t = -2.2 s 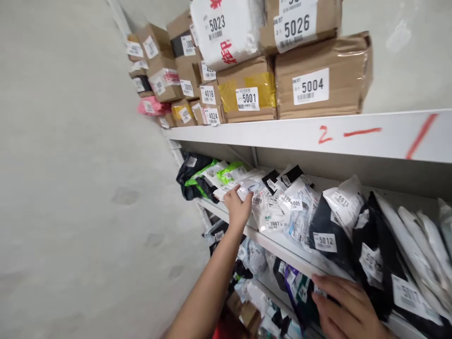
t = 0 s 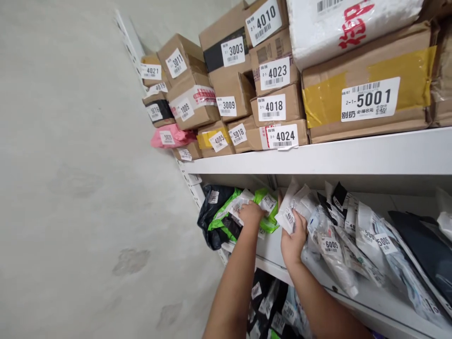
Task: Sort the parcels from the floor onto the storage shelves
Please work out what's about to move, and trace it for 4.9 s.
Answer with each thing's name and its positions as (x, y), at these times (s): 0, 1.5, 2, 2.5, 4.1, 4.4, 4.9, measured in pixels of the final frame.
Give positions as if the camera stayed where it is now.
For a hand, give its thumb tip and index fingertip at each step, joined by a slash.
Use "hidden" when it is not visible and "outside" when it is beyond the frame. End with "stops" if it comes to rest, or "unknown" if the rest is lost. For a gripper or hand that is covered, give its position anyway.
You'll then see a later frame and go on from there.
translucent white mailer 4017: (288, 211) (254, 217) stops
translucent white mailer 5001: (304, 205) (280, 211) stops
clear plastic parcel 6005: (332, 250) (331, 247) (315, 239) (294, 240) (303, 265) stops
black mailer 1020: hidden hidden (315, 204) (305, 208) (307, 239) (304, 237) (304, 237)
left hand: (264, 213)/(250, 205) (334, 229)/(333, 222) (318, 225)/(318, 220) (310, 222)/(304, 214) (326, 202)/(324, 199) (318, 196)/(320, 191) (319, 194)/(320, 192)

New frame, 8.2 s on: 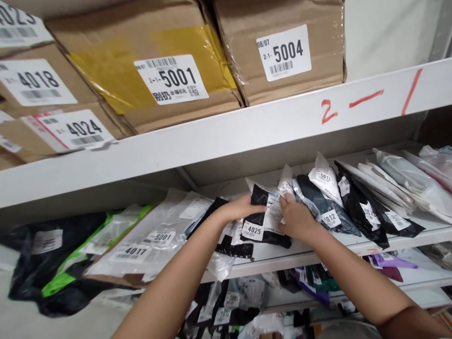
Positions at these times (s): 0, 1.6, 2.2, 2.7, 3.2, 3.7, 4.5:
black mailer 4025: (264, 218) hidden hidden hidden hidden (229, 220) (229, 220)
white mailer 4026: hidden (263, 225) (254, 229) (241, 231) stops
white mailer 3007: (285, 186) (279, 190) (275, 201) (258, 231) (251, 237) (259, 240) (259, 240)
clear blue-white parcel 5005: (302, 196) (298, 202) (293, 209) (293, 212) (292, 216) (292, 221) (272, 202)
dark gray mailer 5012: (326, 209) (326, 209) (326, 209) (326, 209) (326, 209) (326, 209) (309, 213)
left hand: (264, 209)/(259, 202) (258, 225)/(259, 230) (253, 218)/(236, 202) unknown
right hand: (283, 226)/(279, 203) (274, 268)/(274, 207) (263, 258)/(269, 219) (244, 267)/(257, 223) (237, 263)/(254, 225) (315, 269)/(308, 258) (289, 243)/(283, 227)

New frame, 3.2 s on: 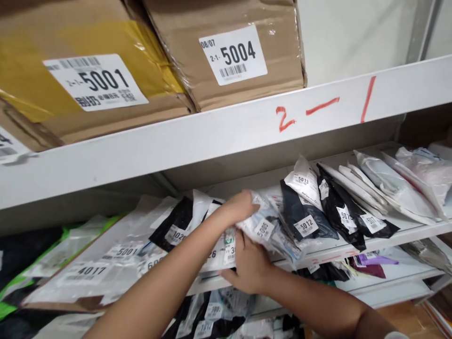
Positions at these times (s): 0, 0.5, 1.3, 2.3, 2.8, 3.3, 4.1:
light blue mailer bag: hidden hidden outside outside outside outside (406, 166)
pale pink plastic parcel: (426, 175) (426, 175) (426, 175) (426, 175) (426, 175) (426, 175) outside
white mailer 3007: (230, 247) (238, 250) (238, 250) hidden hidden hidden hidden
clear blue-white parcel 5005: (274, 223) (273, 229) (250, 210) (246, 211) stops
dark gray mailer 5012: (304, 218) (304, 218) (289, 220) (276, 219) (270, 225) (289, 224) (289, 224)
white mailer 5013: (304, 182) (304, 182) (304, 182) (299, 185) (299, 187) (298, 190) (291, 191)
right hand: (213, 277)/(234, 233) (294, 279)/(285, 268) (269, 252)/(263, 235) (299, 237)/(285, 228) (277, 244)/(276, 229) outside (387, 187)/(374, 159)

